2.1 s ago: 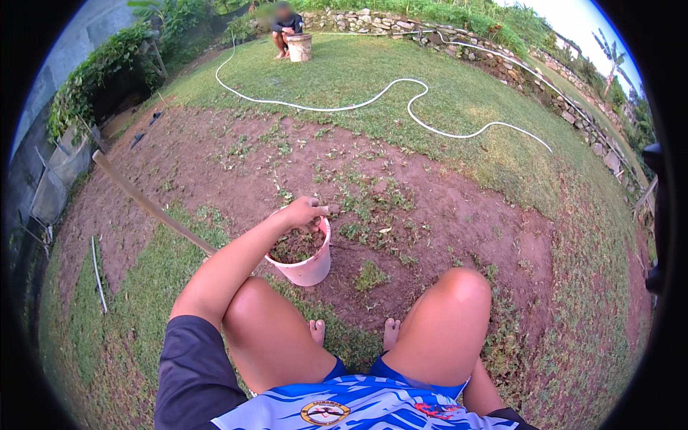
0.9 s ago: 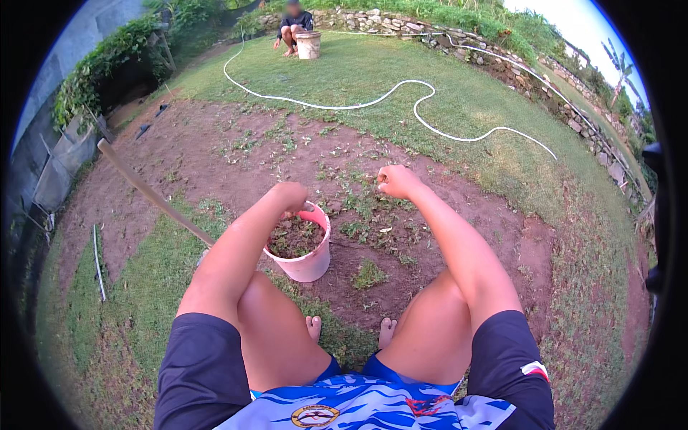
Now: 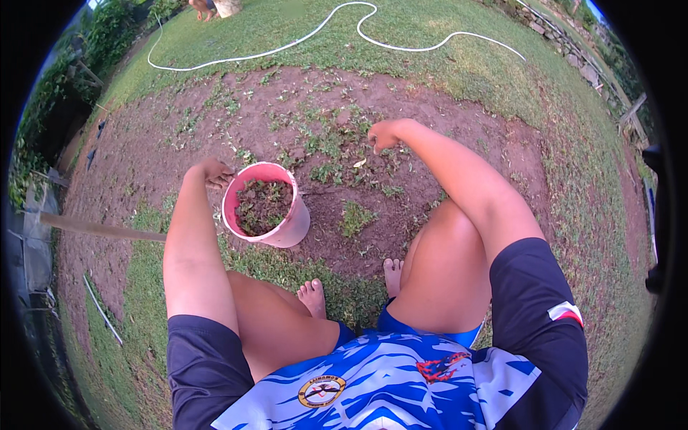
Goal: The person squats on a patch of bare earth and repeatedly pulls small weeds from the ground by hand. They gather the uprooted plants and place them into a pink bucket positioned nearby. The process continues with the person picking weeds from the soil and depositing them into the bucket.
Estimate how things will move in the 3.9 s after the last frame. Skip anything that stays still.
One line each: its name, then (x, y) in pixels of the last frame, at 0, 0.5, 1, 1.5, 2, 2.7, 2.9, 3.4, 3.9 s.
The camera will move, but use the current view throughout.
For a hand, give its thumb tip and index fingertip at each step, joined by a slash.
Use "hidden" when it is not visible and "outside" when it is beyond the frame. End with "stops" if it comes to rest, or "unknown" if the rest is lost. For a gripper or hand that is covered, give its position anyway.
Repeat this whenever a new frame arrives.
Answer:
leafy weed clump with soil: (355, 218) (355, 218) (355, 218) (339, 178) (278, 90) (286, 133) (298, 145) (302, 156) (304, 151)
left hand: (233, 172)/(232, 176) (232, 164)/(233, 182) (211, 181)/(209, 184) (222, 175)/(220, 168) (288, 108)/(292, 97) (286, 144)/(296, 136) (287, 146)/(296, 142) (298, 152)/(302, 144) (296, 150)/(301, 144)
right hand: (378, 153)/(376, 146) (370, 184)/(366, 179) (365, 227)/(339, 212) (349, 186)/(341, 162) (286, 78)/(297, 64) (312, 106)/(306, 88) (315, 103)/(315, 92) (314, 99)/(309, 101) (318, 126)/(313, 115)

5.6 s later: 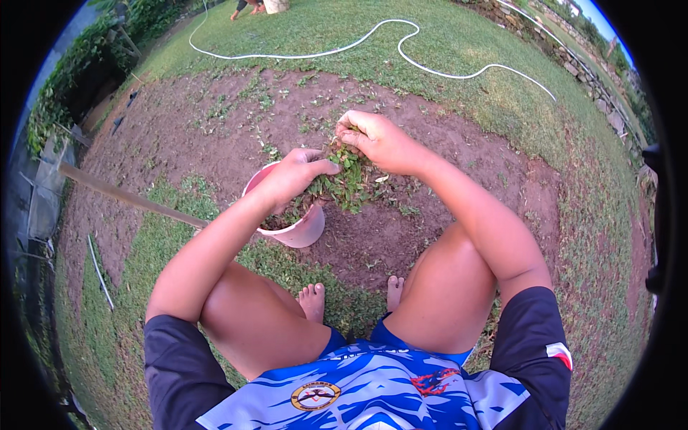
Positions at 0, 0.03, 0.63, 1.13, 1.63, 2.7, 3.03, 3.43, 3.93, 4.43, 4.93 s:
leafy weed clump with soil: (343, 175) (343, 175) (342, 176) (344, 169) (282, 134) (314, 130) (336, 147) (350, 162) (373, 115) (334, 133) (297, 113)
left hand: (336, 168)/(336, 167) (335, 168)/(335, 168) (332, 178)/(324, 163) (326, 178)/(326, 159) (270, 128)/(274, 128) (308, 145)/(305, 124) (328, 161)/(322, 147) (337, 164)/(340, 161) (348, 186)/(350, 170) (333, 140)/(324, 125) (294, 124)/(293, 116)
right hand: (341, 137)/(341, 135) (341, 137)/(340, 135) (351, 136)/(348, 134) (348, 146)/(346, 144) (344, 151)/(339, 152) (344, 98)/(332, 99) (336, 155)/(337, 129) (349, 155)/(339, 131) (378, 107)/(370, 94) (339, 135)/(332, 118) (334, 150)/(328, 139)

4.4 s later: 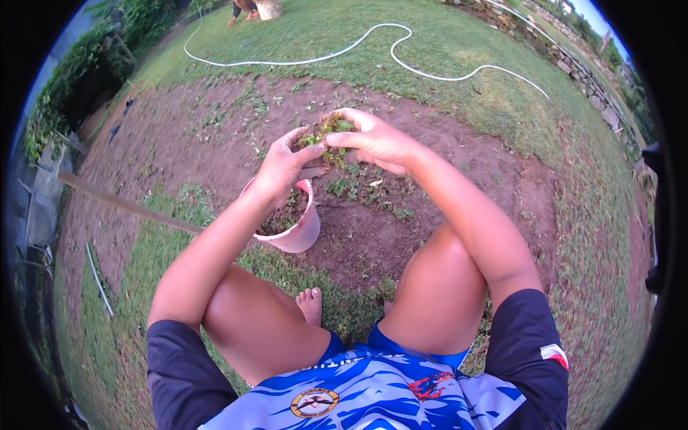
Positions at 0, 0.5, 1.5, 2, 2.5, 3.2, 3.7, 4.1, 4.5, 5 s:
leafy weed clump with soil: (326, 138) (289, 119) (308, 147) (303, 152) (292, 152) (270, 141) hidden hidden hidden hidden
small weed clump with soil: (382, 292) (382, 292) (382, 292) (382, 292) (382, 292) (382, 292) (382, 292) (382, 292) (372, 289) (313, 190)
left hand: (324, 145)/(316, 130) (287, 130)/(286, 122) (303, 157)/(309, 124) (303, 158)/(306, 132) (295, 150)/(296, 133) (275, 144)/(270, 138) (318, 196)/(329, 178) (317, 204)/(321, 195) (304, 211)/(312, 198) (340, 206)/(336, 170)
right hand: (329, 139)/(323, 124) (326, 155)/(320, 144) (321, 158)/(320, 137) (316, 153)/(315, 135) (304, 148)/(301, 127) (276, 157)/(271, 138) (395, 200)/(380, 193) (376, 274)/(372, 270) (378, 287)/(372, 277) (332, 166)/(333, 155)

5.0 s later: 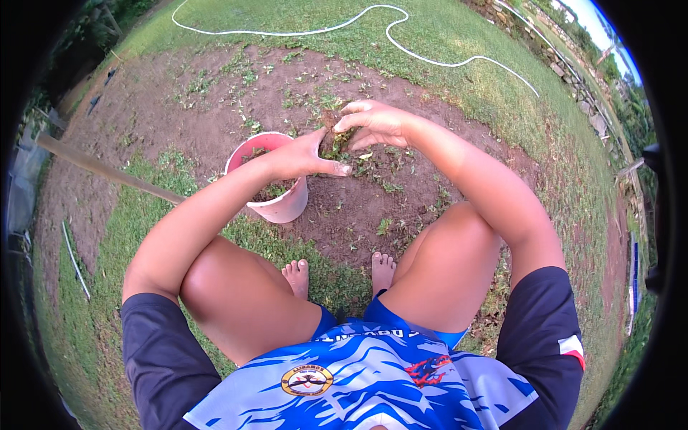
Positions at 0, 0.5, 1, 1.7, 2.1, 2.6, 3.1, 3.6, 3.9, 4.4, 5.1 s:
small weed clump with soil: (338, 142) (347, 158) (356, 151) (362, 121) (344, 112) (331, 91) (338, 92) (340, 84) (346, 90) (296, 71) (344, 94)
left hand: (345, 170)/(338, 135) (319, 184)/(322, 163) (310, 187)/(324, 163) (303, 148)/(332, 119) (305, 126)/(313, 117) (305, 110)/(306, 94) (315, 111)/(312, 99) (322, 106)/(318, 93) (326, 116)/(320, 101) (289, 93)/(278, 75) (325, 117)/(321, 109)
right hand: (337, 130)/(335, 121) (336, 155)/(321, 148) (351, 124)/(340, 122) (366, 143)/(352, 128) (367, 123)/(359, 115) (303, 134)/(299, 119) (335, 114)/(323, 102) (336, 110)/(334, 106) (342, 124)/(344, 121) (317, 103)/(302, 83) (328, 105)/(325, 93)

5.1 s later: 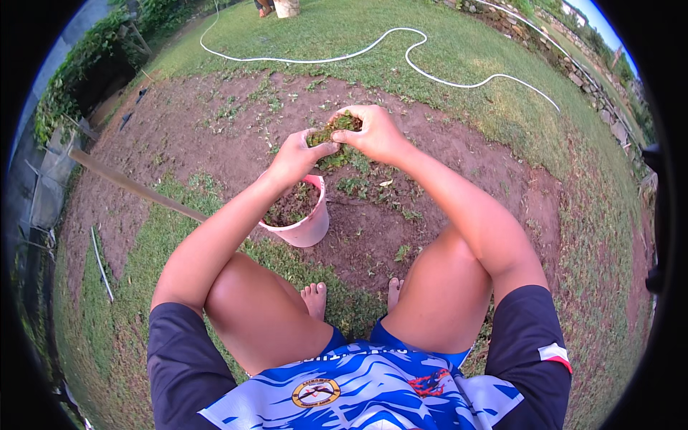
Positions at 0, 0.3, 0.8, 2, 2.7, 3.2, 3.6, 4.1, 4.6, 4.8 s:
small weed clump with soil: (334, 133) (338, 133) (339, 128) (340, 140) (341, 143) (340, 159) (327, 146) (276, 113) (302, 133) (313, 138)
left hand: (335, 149)/(332, 141) (341, 155)/(337, 137) (335, 142)/(337, 128) (340, 156)/(337, 134) (341, 157)/(338, 135) (340, 169)/(345, 156) (327, 159)/(330, 133) (283, 118)/(269, 95) (310, 147)/(298, 106) (319, 149)/(310, 119)
right hand: (337, 137)/(334, 126) (350, 123)/(344, 118) (367, 120)/(355, 108) (365, 131)/(349, 120) (361, 147)/(347, 134) (361, 162)/(345, 145) (354, 141)/(343, 134) (364, 105)/(363, 99) (312, 128)/(306, 119) (325, 132)/(316, 128)

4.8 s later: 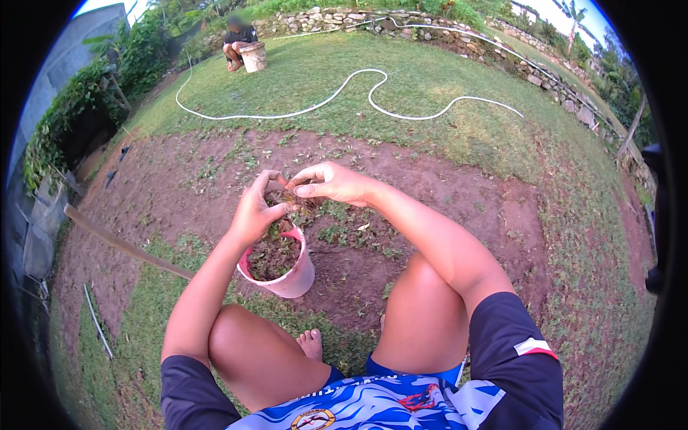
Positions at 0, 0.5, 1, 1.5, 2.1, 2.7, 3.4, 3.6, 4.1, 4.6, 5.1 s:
small weed clump with soil: (286, 198) (289, 196) (294, 202) (286, 205) (294, 215) (278, 209) (286, 188) (283, 191) (278, 197) (277, 211) (295, 213)
left hand: (293, 207)/(282, 180) (292, 206)/(287, 186) (295, 211)/(294, 193) (288, 209)/(288, 198) (291, 221)/(288, 209) (272, 216)/(267, 208) (287, 205)/(285, 192) (285, 206)/(281, 194) (274, 200)/(269, 187) (279, 192)/(284, 195) (294, 201)/(296, 200)
right hand: (295, 192)/(289, 188) (295, 193)/(296, 187) (303, 200)/(305, 190) (302, 198)/(293, 189) (308, 211)/(301, 203) (282, 219)/(274, 200) (293, 200)/(293, 181) (293, 205)/(292, 187) (291, 212)/(286, 191) (363, 201)/(360, 187) (467, 332)/(464, 321)

